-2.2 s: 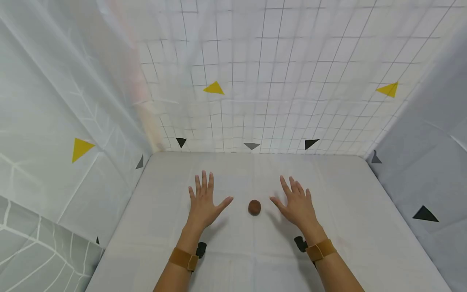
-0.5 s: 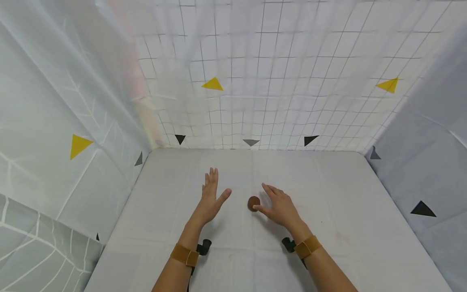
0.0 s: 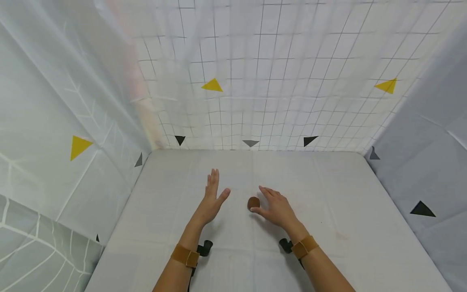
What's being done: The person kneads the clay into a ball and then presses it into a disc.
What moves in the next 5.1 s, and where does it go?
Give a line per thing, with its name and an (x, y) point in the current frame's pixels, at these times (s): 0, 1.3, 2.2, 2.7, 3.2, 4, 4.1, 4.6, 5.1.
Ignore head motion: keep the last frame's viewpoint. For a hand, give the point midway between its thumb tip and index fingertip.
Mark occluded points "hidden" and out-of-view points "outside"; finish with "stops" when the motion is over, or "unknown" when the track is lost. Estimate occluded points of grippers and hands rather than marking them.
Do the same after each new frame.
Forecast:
brown clay lump: (253, 204) (253, 204) (253, 204) (252, 200) (248, 197) (244, 196) (244, 195) (241, 195) (236, 197)
right hand: (260, 198) (257, 203) (257, 204) (256, 201) (253, 198) (248, 196) (247, 196) (244, 197) (239, 198)

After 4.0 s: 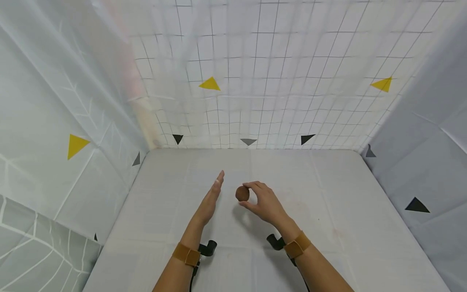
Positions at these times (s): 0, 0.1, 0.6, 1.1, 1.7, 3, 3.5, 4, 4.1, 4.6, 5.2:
brown clay lump: (242, 194) (242, 193) (239, 193) (234, 195) (230, 196) (226, 195) (226, 196) (225, 195) (226, 194) stops
right hand: (246, 194) (245, 194) (242, 195) (237, 196) (233, 197) (231, 191) (235, 188) (234, 187) (234, 186) (234, 183) (240, 182)

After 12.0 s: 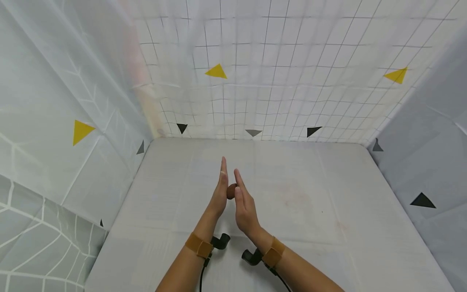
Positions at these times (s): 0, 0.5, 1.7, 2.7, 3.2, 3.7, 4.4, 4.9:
right hand: (241, 180) (243, 175) (245, 175) (244, 177) (246, 175) (242, 182) (248, 172) (247, 176)

